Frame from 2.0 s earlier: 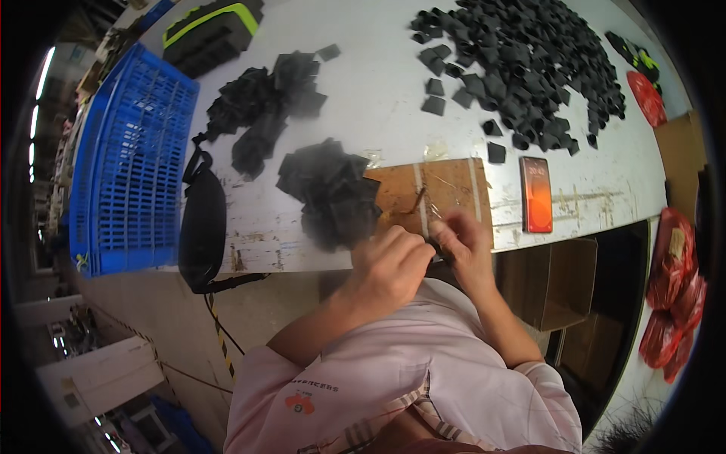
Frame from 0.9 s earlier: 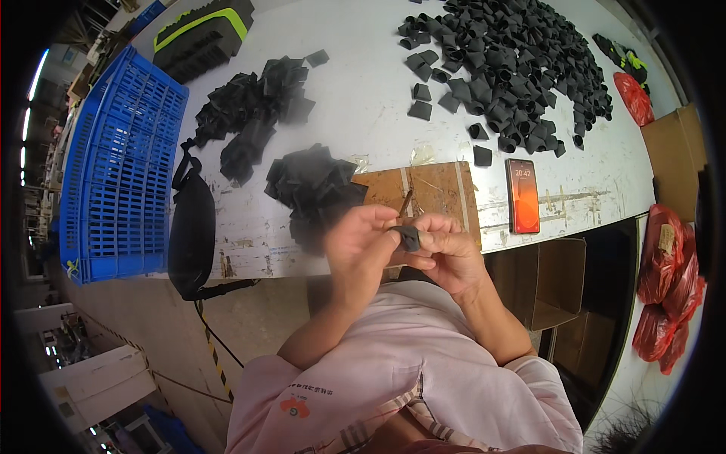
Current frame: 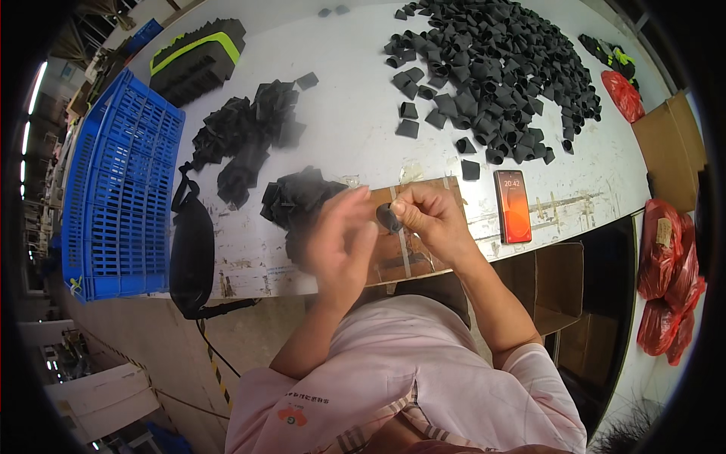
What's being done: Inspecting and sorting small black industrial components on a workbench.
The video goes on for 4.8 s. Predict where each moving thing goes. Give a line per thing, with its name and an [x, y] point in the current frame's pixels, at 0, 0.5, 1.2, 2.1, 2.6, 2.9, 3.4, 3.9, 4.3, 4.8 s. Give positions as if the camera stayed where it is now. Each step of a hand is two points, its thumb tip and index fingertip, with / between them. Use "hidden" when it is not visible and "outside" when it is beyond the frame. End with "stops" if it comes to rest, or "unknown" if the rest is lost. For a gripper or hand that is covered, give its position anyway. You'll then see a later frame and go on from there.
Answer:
small black fabric sleeve: hidden hidden hidden [380, 235] [395, 265] [390, 274] [390, 282] [388, 249] [391, 232] [389, 229]
left hand: [373, 224]/[362, 192] [347, 213]/[350, 204] [377, 216]/[380, 201] [372, 257]/[377, 253] [380, 257]/[384, 252] [382, 267]/[382, 265] [379, 274]/[384, 272] [390, 254]/[388, 253] [380, 237]/[377, 230] [374, 232]/[371, 216]
right hand: [392, 207]/[395, 223] [384, 235]/[395, 207] [404, 224]/[406, 214] [391, 245]/[385, 248] [402, 247]/[399, 251] [393, 259]/[396, 258] [392, 266]/[393, 263] [391, 261]/[396, 250] [403, 239]/[404, 229] [404, 224]/[407, 244]

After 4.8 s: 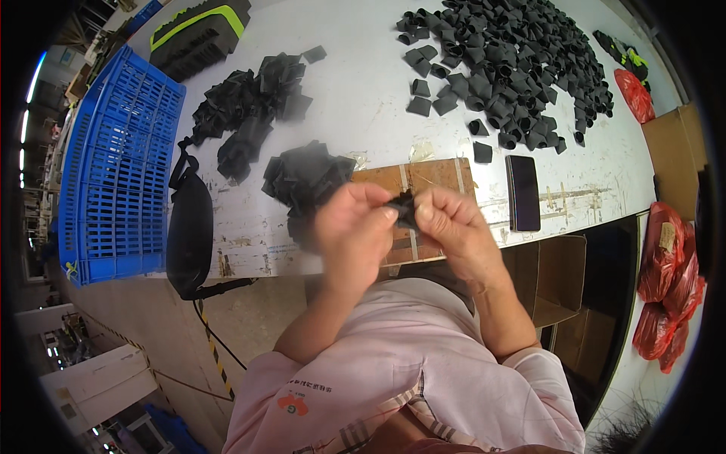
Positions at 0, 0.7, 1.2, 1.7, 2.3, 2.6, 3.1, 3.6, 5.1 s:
small black fabric sleeve: [403, 210] [406, 204] [385, 195] [389, 193] hidden hidden hidden hidden hidden
small black fabric sleeve: hidden hidden hidden hidden hidden hidden [395, 245] [396, 250] [399, 197]
left hand: [386, 213]/[383, 195] [395, 196]/[391, 158] [356, 193]/[362, 186] [384, 194]/[386, 179] [331, 220]/[309, 209] [322, 218]/[319, 218] [370, 239]/[378, 234] [375, 247]/[381, 242] [373, 199]/[382, 180]
right hand: [420, 205]/[422, 227] [418, 187]/[425, 174] [406, 204]/[415, 195] [409, 199]/[422, 200] [456, 175]/[443, 180] [379, 241]/[383, 235] [397, 221]/[390, 233] [395, 226]/[391, 241] [415, 175]/[416, 198]

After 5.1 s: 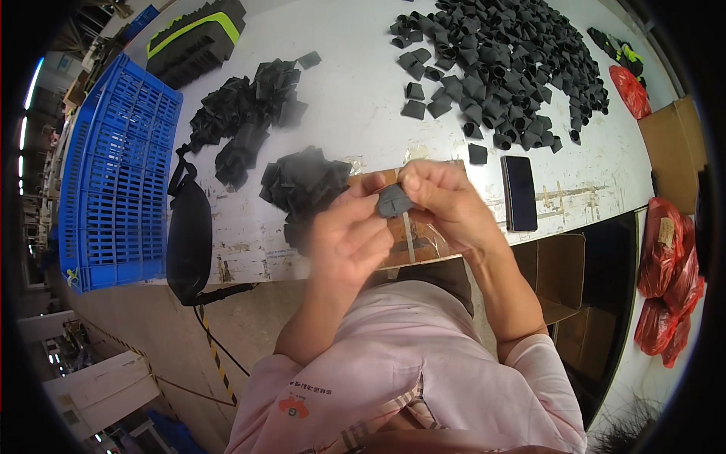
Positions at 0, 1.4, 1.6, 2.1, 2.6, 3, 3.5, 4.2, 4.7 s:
left hand: [368, 203]/[376, 184] [390, 198]/[390, 193] [386, 192]/[383, 186] [396, 195]/[394, 188] [359, 224]/[340, 216] [343, 225]/[340, 226] [375, 234]/[371, 231] [385, 234]/[381, 212] [383, 222]/[380, 218]
right hand: [409, 178]/[410, 201] [414, 211]/[417, 202] [413, 212]/[417, 208] [410, 208]/[411, 197] [457, 164]/[442, 166] [393, 241]/[395, 242] [394, 227]/[388, 224] [425, 226]/[418, 227] [413, 232]/[408, 234]

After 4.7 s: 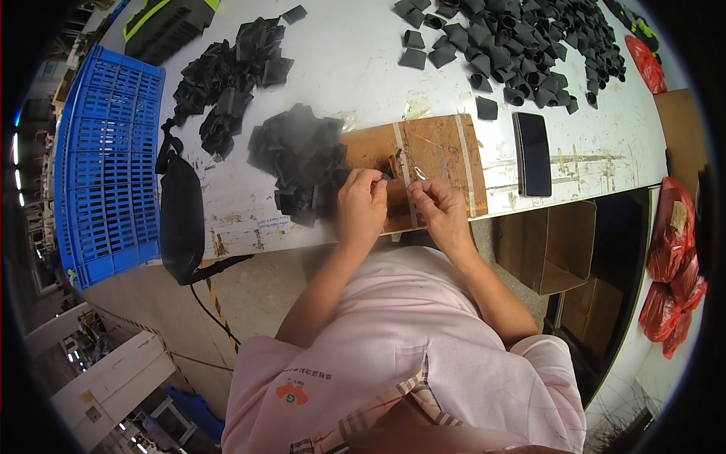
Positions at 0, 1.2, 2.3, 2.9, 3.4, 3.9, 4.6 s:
small black fabric sleeve: [385, 178] [382, 168] [381, 167] [386, 169] [380, 170] [398, 151] [393, 167]
left hand: [381, 183]/[379, 178] [352, 168]/[362, 143] [344, 170]/[351, 167] [362, 170]/[361, 154] [369, 174]/[360, 176] [392, 164]/[384, 155] [381, 167]/[377, 165]
right hand: [415, 194]/[410, 196] [397, 135]/[402, 165] [397, 173]/[398, 154] [401, 169]/[403, 155] [391, 174]/[389, 155] [395, 181]/[407, 159] [398, 170]/[402, 162]

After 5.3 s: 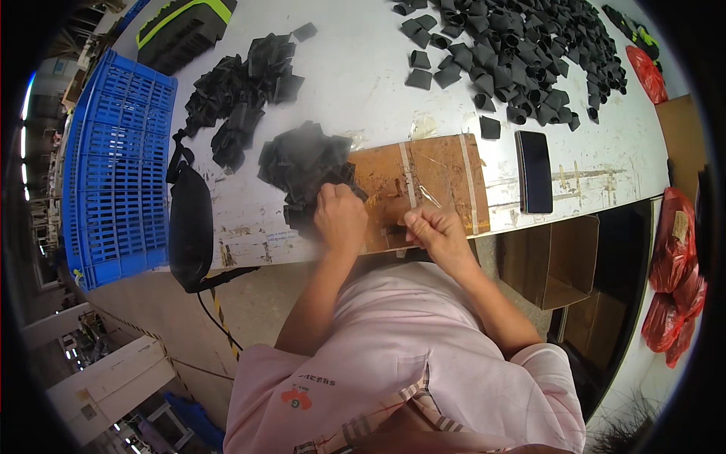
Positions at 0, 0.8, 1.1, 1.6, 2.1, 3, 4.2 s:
small black fabric sleeve: hidden [376, 205] [378, 207] [387, 207] [399, 217] hidden [400, 181]
left hand: [352, 196]/[345, 196] [365, 209]/[361, 206] [374, 212]/[372, 211] [378, 218]/[378, 214] [378, 212]/[377, 205] [391, 182]/[394, 172] [378, 186]/[379, 168]
right hand: [410, 212]/[406, 228] [389, 218]/[393, 215] [385, 227]/[391, 216] [400, 222]/[395, 208] [415, 211]/[417, 226] [387, 214]/[407, 170] [410, 192]/[410, 177]

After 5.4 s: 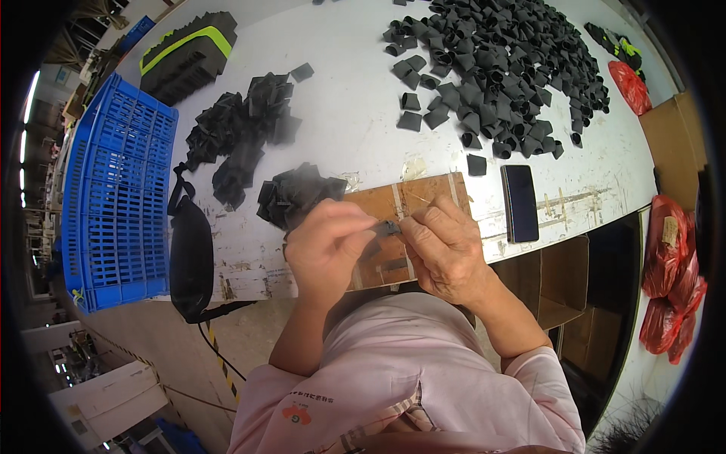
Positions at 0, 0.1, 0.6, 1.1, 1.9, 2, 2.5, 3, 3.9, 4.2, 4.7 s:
small black fabric sleeve: hidden hidden hidden hidden [398, 251] [414, 250] [419, 263] [408, 253] [398, 262] [392, 237] [398, 227]
left hand: [371, 232]/[366, 221] [375, 232]/[371, 216] [376, 227]/[376, 220] [360, 232]/[357, 217] [398, 263]/[387, 247] [386, 261]/[388, 244] [391, 255]/[400, 255] [396, 263]/[394, 263] [387, 257]/[380, 243] [359, 231]/[356, 207] [377, 230]/[360, 190]
right hand: [412, 240]/[406, 224] [411, 240]/[408, 226] [396, 239]/[398, 224] [401, 227]/[407, 221] [408, 244]/[405, 240] [422, 236]/[418, 237] [423, 238]/[415, 243] [417, 247]/[425, 239] [409, 259]/[404, 258] [404, 223]/[406, 239] [398, 217]/[402, 223]

